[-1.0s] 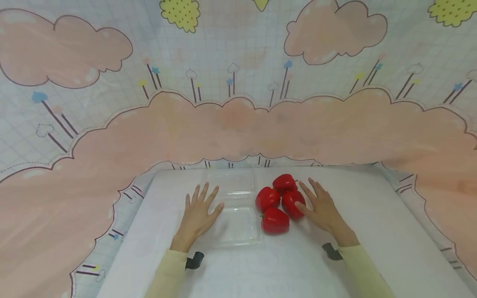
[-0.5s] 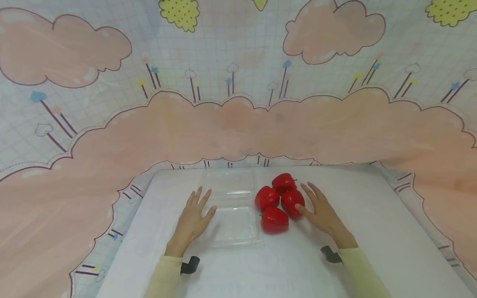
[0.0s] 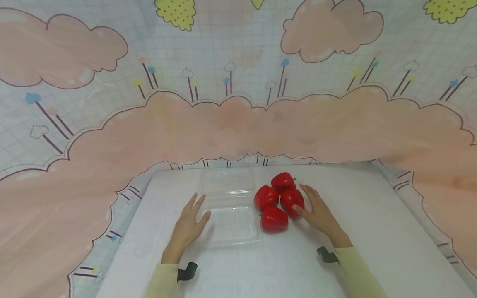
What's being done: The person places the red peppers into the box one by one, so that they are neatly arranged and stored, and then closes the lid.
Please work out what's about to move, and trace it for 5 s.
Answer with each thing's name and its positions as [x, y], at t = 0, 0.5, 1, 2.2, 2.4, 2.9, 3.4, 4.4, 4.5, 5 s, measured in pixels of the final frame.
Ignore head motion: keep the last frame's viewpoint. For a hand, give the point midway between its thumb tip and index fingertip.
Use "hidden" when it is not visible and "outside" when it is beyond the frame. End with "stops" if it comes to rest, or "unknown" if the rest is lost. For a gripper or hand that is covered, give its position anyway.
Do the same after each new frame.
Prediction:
red bell pepper: [292, 203] [292, 203] [293, 202] [293, 201] [295, 201] [301, 199] [304, 196] [289, 197] [287, 196] [271, 197]
left hand: [202, 204] [198, 208] [195, 214] stops
right hand: [292, 197] [291, 197] [289, 199] [288, 199] [290, 199] [296, 197] [300, 194] [283, 196] [281, 196] [267, 196]

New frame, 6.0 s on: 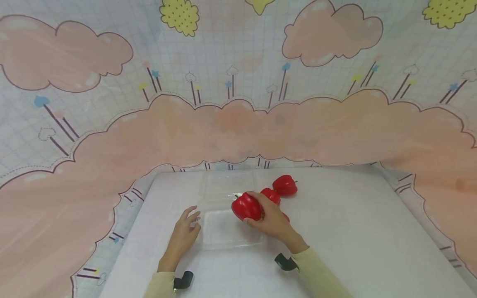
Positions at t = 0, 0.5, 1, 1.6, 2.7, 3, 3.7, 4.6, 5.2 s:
red bell pepper: [247, 208] [237, 211] [230, 213] [224, 214] [218, 215] [217, 215] [216, 217] [214, 212] [215, 212]
right hand: [242, 208] [232, 212] [224, 214] [219, 214] [213, 216] [212, 217] [211, 216] [211, 211] [211, 210]

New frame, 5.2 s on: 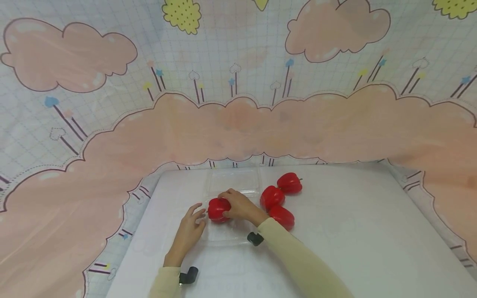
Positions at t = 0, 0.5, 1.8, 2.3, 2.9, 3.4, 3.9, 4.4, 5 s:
right hand: [216, 208] [216, 205] [226, 183] [237, 182] [257, 181] [272, 182] [283, 180] [287, 183] [285, 202]

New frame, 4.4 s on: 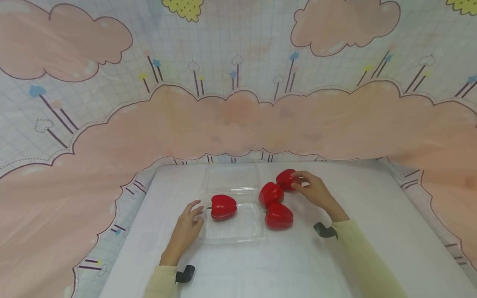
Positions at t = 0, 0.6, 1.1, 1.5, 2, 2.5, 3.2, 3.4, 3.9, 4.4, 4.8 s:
red bell pepper: [279, 216] [279, 216] [279, 216] [279, 217] [279, 217] [284, 216] [290, 209] [289, 206] [287, 203] [281, 201] [277, 200]
right hand: [287, 181] [285, 200] [277, 208] [273, 213] [273, 214] [278, 212] [285, 205] [286, 203] [283, 200] [278, 198] [273, 198]

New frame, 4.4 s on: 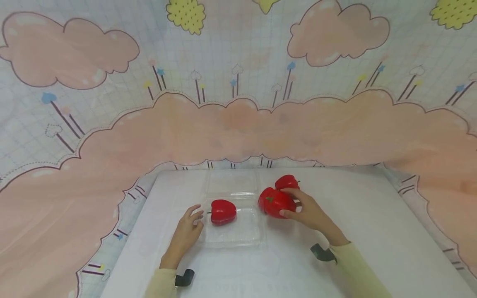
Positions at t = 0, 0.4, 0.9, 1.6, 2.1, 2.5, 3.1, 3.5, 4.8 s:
red bell pepper: [279, 204] [275, 203] [269, 206] [259, 209] [253, 210] [248, 211] [241, 214] [240, 216] [246, 211]
right hand: [276, 202] [272, 201] [266, 204] [255, 207] [248, 209] [242, 209] [234, 213] [233, 214] [238, 213]

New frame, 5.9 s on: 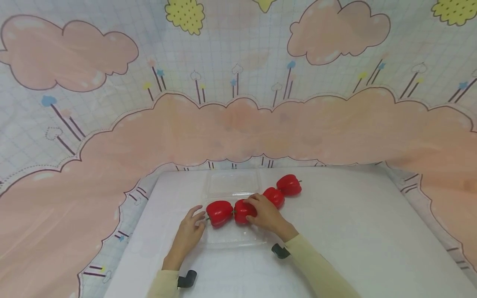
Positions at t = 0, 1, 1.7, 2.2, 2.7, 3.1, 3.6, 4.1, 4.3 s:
right hand: [240, 211] [240, 212] [240, 211] [243, 205] [253, 197] [267, 186] [277, 188] [287, 186] [289, 185]

